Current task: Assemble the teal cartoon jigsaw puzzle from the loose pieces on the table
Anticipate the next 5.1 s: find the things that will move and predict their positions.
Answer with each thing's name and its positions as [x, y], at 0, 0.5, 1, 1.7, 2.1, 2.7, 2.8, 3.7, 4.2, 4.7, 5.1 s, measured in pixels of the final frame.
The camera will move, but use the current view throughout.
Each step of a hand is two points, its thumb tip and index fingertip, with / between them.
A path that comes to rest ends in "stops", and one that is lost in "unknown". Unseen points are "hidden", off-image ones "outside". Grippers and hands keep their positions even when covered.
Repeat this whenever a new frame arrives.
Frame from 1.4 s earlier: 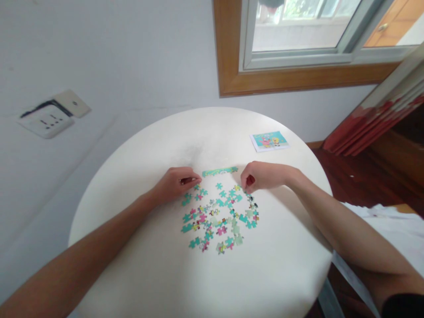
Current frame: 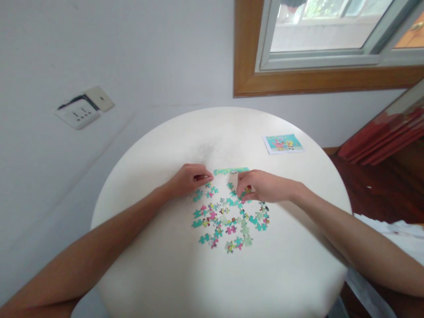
teal jigsaw edge piece: [242, 212] [239, 206] [254, 168] [251, 168] [252, 168] [253, 167] [252, 167] [254, 164] [259, 163] [253, 169] [251, 170]
left hand: [213, 179]/[211, 181] [213, 179]/[211, 181] [213, 179]/[212, 181] [213, 179]/[212, 182] [212, 179]/[211, 181] [211, 174]/[214, 174] [210, 174]/[216, 172] [209, 174]/[216, 170] [206, 172]/[212, 169] stops
right hand: [243, 200]/[242, 200] [242, 211]/[238, 209] [253, 166]/[253, 167] [251, 167]/[251, 169] [253, 165]/[252, 167] [255, 164]/[253, 167] [254, 166]/[252, 168] [257, 164]/[255, 166] [262, 162]/[258, 165] [255, 170]/[253, 171] [254, 172]/[252, 172]

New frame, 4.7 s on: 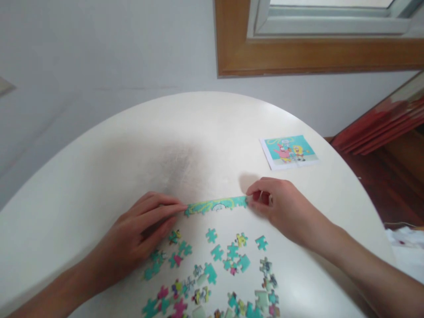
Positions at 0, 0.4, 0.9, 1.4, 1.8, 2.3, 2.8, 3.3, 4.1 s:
teal jigsaw edge piece: [249, 200] [247, 198] [247, 197] [246, 198] [244, 203] [247, 228] stops
teal jigsaw corner piece: [244, 262] [244, 262] [244, 262] [244, 262] [244, 262] [244, 262] [244, 262] [242, 258] [255, 209]
right hand: [252, 202]/[249, 202] [251, 204]/[248, 203] [252, 204]/[248, 202] [252, 203]/[248, 200] [250, 200]/[246, 202] [250, 206]/[245, 208] [252, 259]/[248, 261] [250, 264]/[249, 268] [255, 213]/[247, 213]

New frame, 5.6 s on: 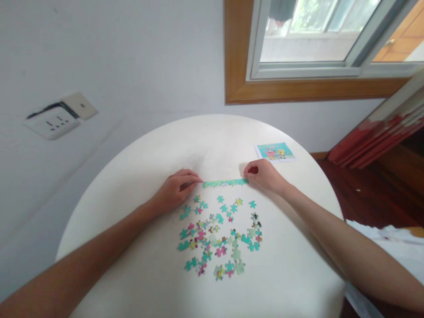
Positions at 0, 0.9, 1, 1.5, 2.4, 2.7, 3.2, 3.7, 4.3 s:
left hand: [196, 183]/[202, 183] [198, 191]/[206, 187] [199, 191]/[207, 186] [195, 181]/[202, 175] [198, 191]/[197, 194] [200, 196]/[200, 199] [207, 206]/[209, 208] [209, 219]/[210, 220] [207, 229]/[208, 227]
right hand: [247, 174]/[246, 177] [253, 188]/[244, 187] [252, 188]/[244, 185] [249, 180]/[245, 175] [242, 189]/[241, 196] [244, 194]/[251, 202] [243, 205]/[243, 212] [238, 203]/[241, 209] [237, 201]/[240, 210]

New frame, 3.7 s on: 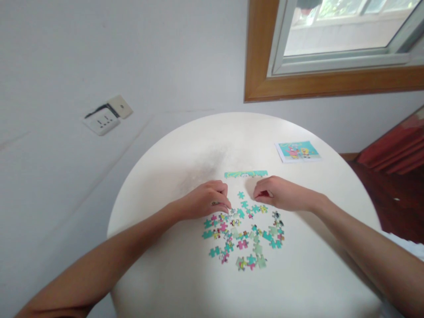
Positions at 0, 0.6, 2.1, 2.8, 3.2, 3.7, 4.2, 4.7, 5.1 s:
white and teal patterned jigsaw piece: [233, 212] [229, 214] [233, 194] [234, 192] [244, 177] stops
left hand: [231, 211]/[231, 212] [229, 221]/[229, 219] [233, 198]/[234, 192] [232, 191]/[233, 189] [225, 183]/[231, 175] stops
right hand: [259, 198]/[262, 205] [258, 197]/[261, 205] [239, 202]/[234, 206] [239, 200]/[236, 203] [248, 180]/[245, 182] [248, 180]/[246, 184] [248, 179]/[246, 183] [254, 177]/[243, 179] [253, 177]/[242, 178]

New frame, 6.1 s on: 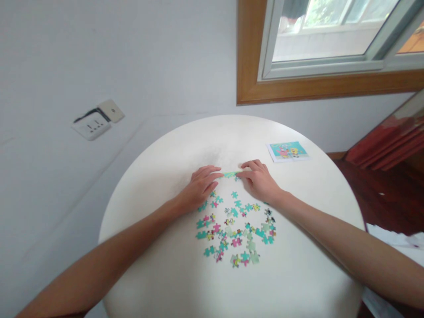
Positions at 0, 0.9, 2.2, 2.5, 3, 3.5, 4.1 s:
teal jigsaw piece with knobs: [203, 205] [203, 205] [203, 205] [203, 204] [221, 185] [226, 189] [226, 190]
left hand: [216, 183]/[224, 177] [213, 178]/[220, 173] [204, 205]/[204, 204] [202, 206]/[201, 205] [221, 188]/[223, 184] [226, 192]/[226, 188] [225, 190]/[224, 187]
right hand: [244, 177]/[234, 177] [252, 170]/[241, 172] [250, 173]/[243, 174] [250, 174]/[243, 175] [239, 181]/[235, 180] [230, 190]/[227, 188] [231, 191]/[228, 191]

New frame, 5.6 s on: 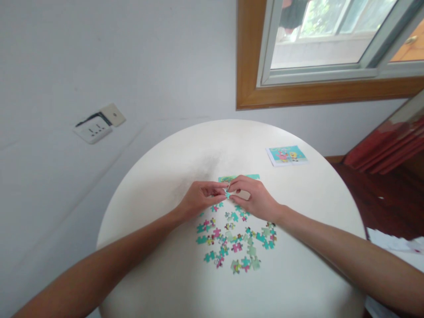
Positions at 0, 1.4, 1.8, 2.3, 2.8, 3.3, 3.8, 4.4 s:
teal jigsaw piece with knobs: [227, 194] [242, 181] stops
left hand: [227, 197]/[229, 187] [215, 181]/[220, 182] [214, 181]/[218, 182] stops
right hand: [233, 195]/[228, 195] [246, 183]/[240, 186] [252, 177]/[243, 179] [255, 178]/[239, 180] stops

